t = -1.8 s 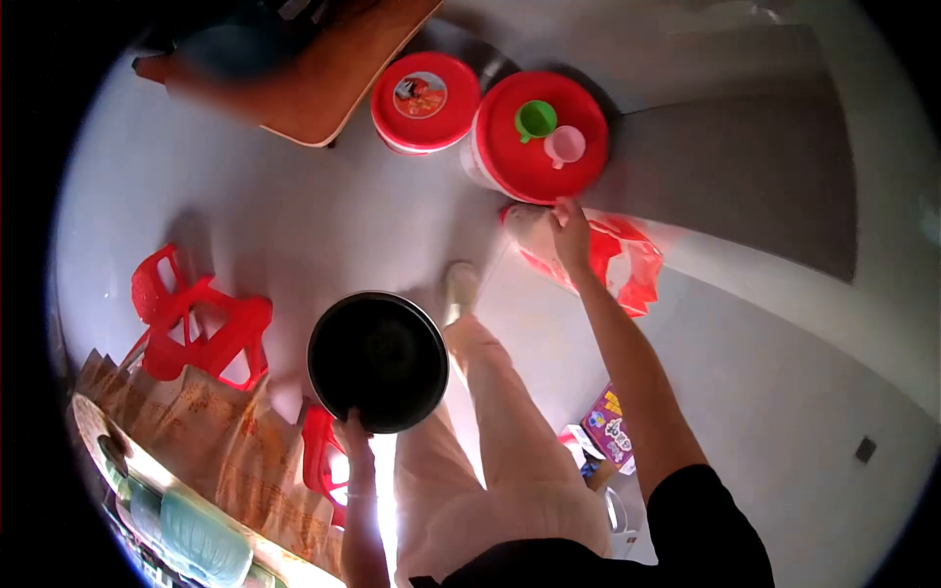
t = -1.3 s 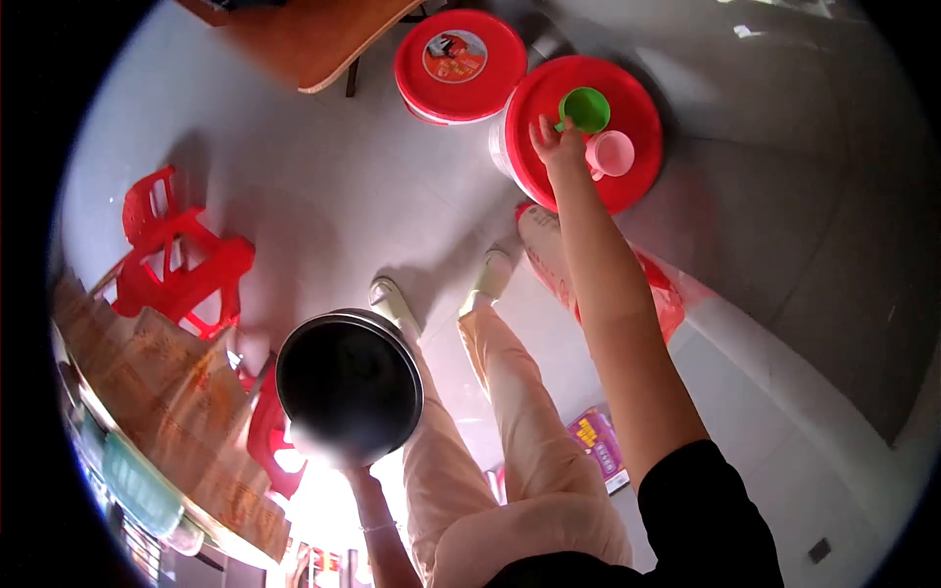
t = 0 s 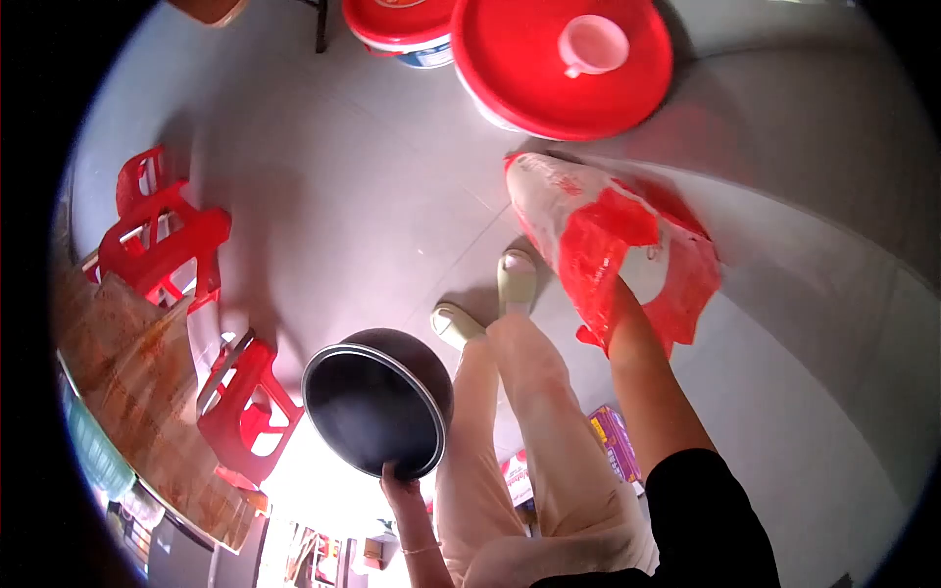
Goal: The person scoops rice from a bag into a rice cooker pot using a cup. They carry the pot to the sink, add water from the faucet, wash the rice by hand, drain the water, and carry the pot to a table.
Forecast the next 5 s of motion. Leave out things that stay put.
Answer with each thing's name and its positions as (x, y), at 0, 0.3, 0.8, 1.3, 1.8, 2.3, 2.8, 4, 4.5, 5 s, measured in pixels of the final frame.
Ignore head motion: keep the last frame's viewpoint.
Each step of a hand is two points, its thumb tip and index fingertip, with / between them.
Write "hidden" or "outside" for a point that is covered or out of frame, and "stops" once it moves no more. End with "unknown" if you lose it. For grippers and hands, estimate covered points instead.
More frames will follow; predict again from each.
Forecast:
black rice cooker pot: (378, 404) (390, 406) (421, 432) (497, 421) (480, 453) (480, 439) (406, 386) (430, 423) (511, 426) (498, 437)
green plastic cup: (654, 284) (647, 279) (637, 272) (676, 410) (497, 482) (552, 490) hidden (683, 322) (623, 516) (548, 503)
left hand: (390, 457)/(392, 454) (404, 458)/(410, 460) (410, 487)/(413, 487) (430, 461)/(414, 454) (410, 488)/(404, 480) (420, 480)/(423, 481) (381, 442)/(390, 449) (398, 483)/(404, 490) (441, 475)/(433, 476) (437, 477)/(429, 475)
right hand: (575, 227)/(584, 221) (579, 237)/(578, 237) (648, 289)/(642, 304) (697, 434)/(684, 426) (482, 500)/(492, 494) (593, 498)/(609, 505) (609, 230)/(616, 236) (697, 352)/(674, 357) (622, 525)/(634, 531) (547, 517)/(561, 521)

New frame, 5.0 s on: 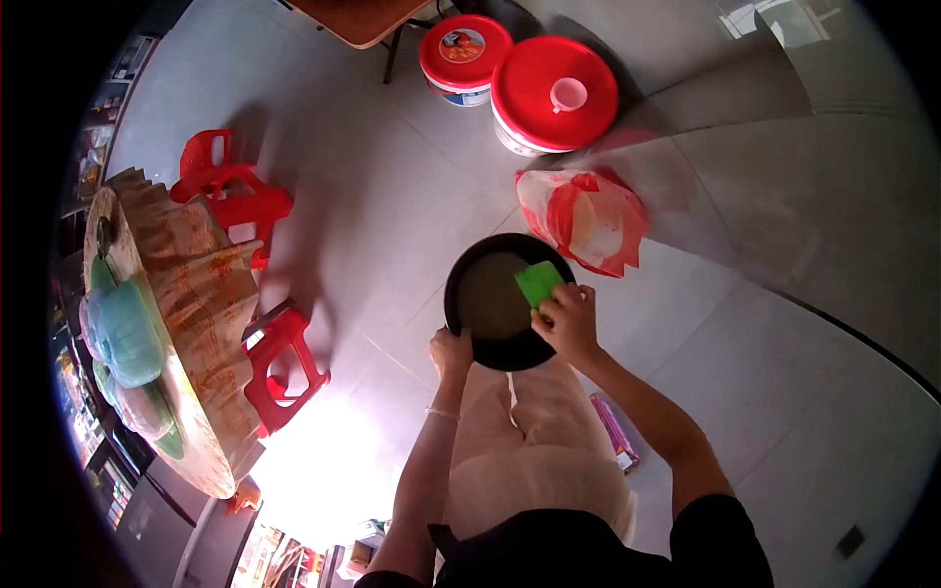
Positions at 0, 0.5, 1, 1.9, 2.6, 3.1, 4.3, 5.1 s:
black rice cooker pot: (509, 301) (461, 291) (275, 232) hidden hidden hidden hidden hidden
green plastic cup: (540, 282) (610, 224) hidden hidden hidden hidden hidden hidden
left hand: (465, 329)/(457, 337) (415, 330)/(412, 346) (248, 310)/(265, 329) unknown
right hand: (540, 313)/(549, 312) (617, 237)/(630, 226) (325, 179)/(333, 176) unknown

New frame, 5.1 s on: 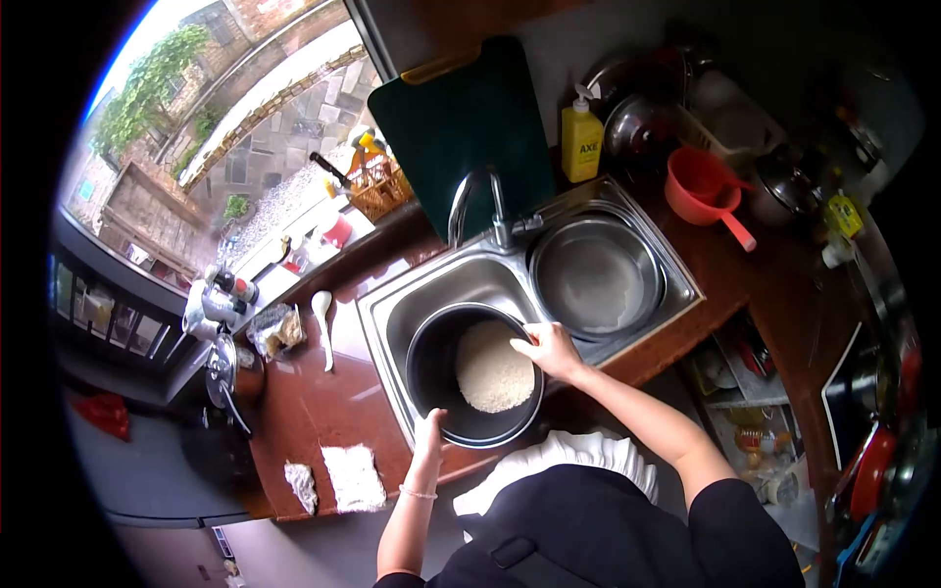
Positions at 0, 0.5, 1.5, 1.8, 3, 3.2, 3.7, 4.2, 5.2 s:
black rice cooker pot: (475, 375) (461, 320) (474, 333) (474, 328) (477, 335) (478, 332) (478, 326) stops
left hand: (439, 409)/(444, 410) (435, 352)/(435, 359) (450, 362)/(453, 369) (448, 358)/(451, 366) (458, 366)/(465, 372) (457, 361)/(466, 369) (444, 351)/(436, 353) (443, 334)/(436, 337) (438, 332)/(433, 336)
right hand: (516, 342)/(536, 346) (550, 232)/(539, 207) (546, 216)/(549, 214) (545, 203)/(546, 204) (513, 338)/(516, 337) (512, 336)/(515, 334) (514, 327)/(519, 330) (516, 324)/(518, 332) (512, 327)/(514, 336)

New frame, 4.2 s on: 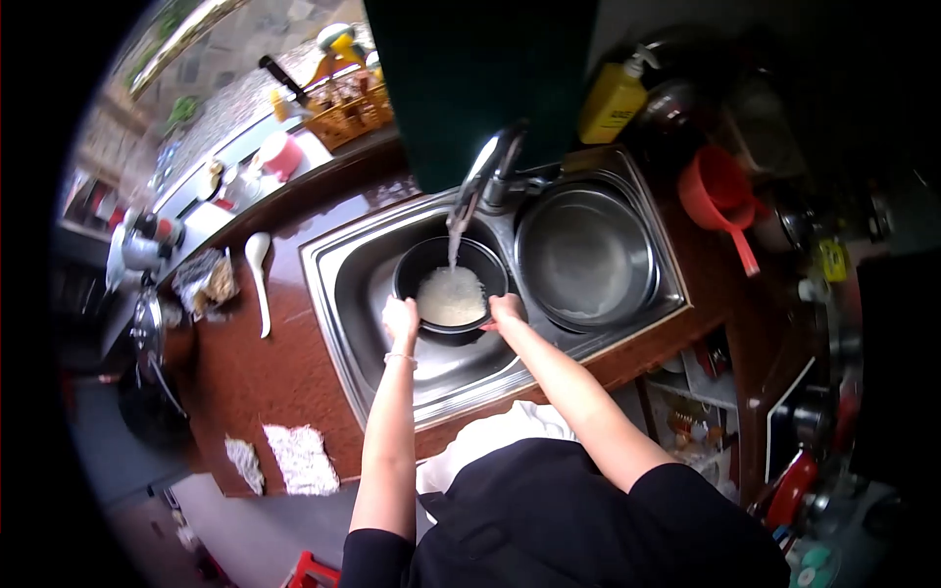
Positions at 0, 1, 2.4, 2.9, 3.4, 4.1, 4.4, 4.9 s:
left hand: (406, 301)/(396, 301) (399, 295)/(391, 299) (393, 283)/(392, 292) (403, 286)/(393, 286) (397, 288)/(390, 287) (398, 292)/(387, 291) (398, 293)/(388, 291) (401, 310)/(392, 303)

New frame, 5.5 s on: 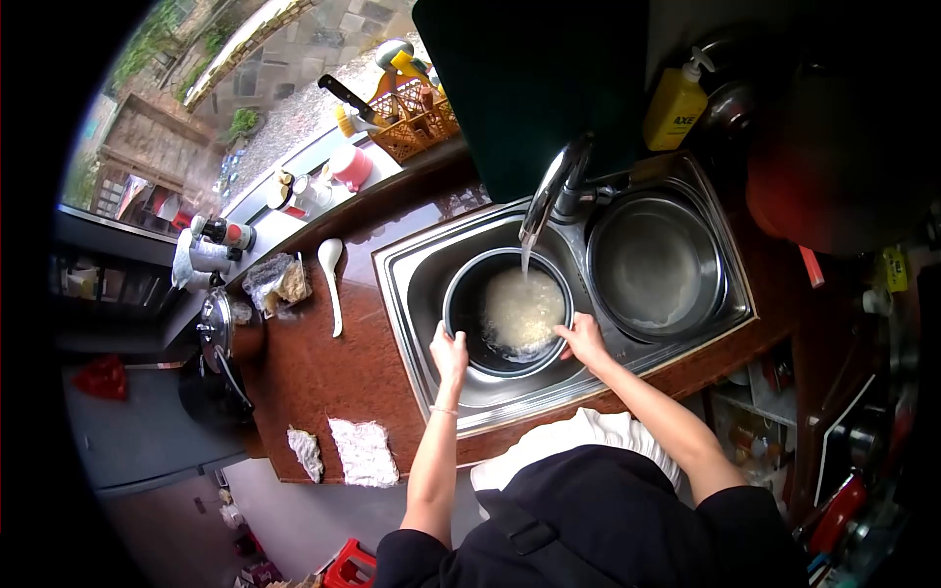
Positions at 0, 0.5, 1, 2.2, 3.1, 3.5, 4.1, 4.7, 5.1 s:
black rice cooker pot: (509, 312) (518, 311) (514, 342) (483, 430) (482, 416) (482, 410) (469, 409) (463, 430) (466, 426)
chrome faucet lever: (604, 193) (604, 193) (604, 193) (630, 185) (585, 211) stops
left hand: (459, 330)/(453, 322) (466, 340)/(465, 330) (453, 372)/(450, 357) (427, 461)/(424, 448) (425, 439)/(422, 427) (422, 428)/(420, 417) (406, 407)/(407, 402) (401, 423)/(405, 419) (402, 421)/(404, 415)
right hand: (554, 326)/(557, 328) (575, 313)/(586, 326) (581, 351)/(587, 362) (637, 164)/(636, 167) (498, 444)/(485, 440) (509, 446)/(498, 442) (519, 373)/(509, 359) (515, 394)/(501, 390) (517, 388)/(505, 379)

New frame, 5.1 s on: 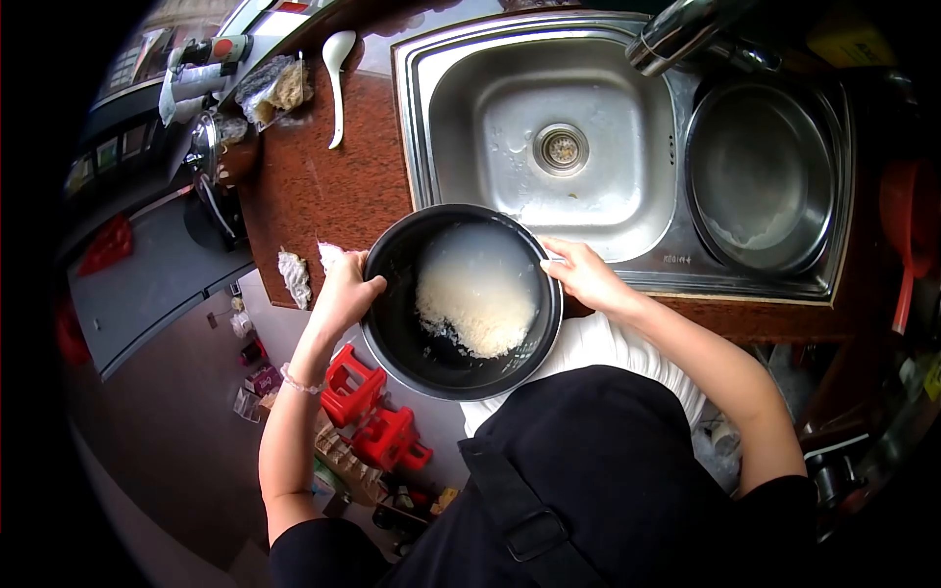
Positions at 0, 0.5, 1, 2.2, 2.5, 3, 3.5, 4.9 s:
black rice cooker pot: (462, 301) (462, 295) (458, 296) (457, 296) (460, 290) (464, 281) (471, 274) (486, 255)
left hand: (379, 282)/(385, 272) (381, 270)/(381, 264) (377, 273)/(376, 267) (379, 268)/(375, 262) (383, 260)/(380, 253) (391, 242)/(386, 235) (397, 229)/(389, 225) (422, 190)/(410, 197)
right hand: (543, 266)/(532, 244) (518, 272)/(496, 238) (487, 339)/(471, 299) (492, 308)/(475, 284) (545, 240)/(547, 215) (552, 260)/(540, 257) (555, 252)/(544, 255) (570, 239)/(569, 246)

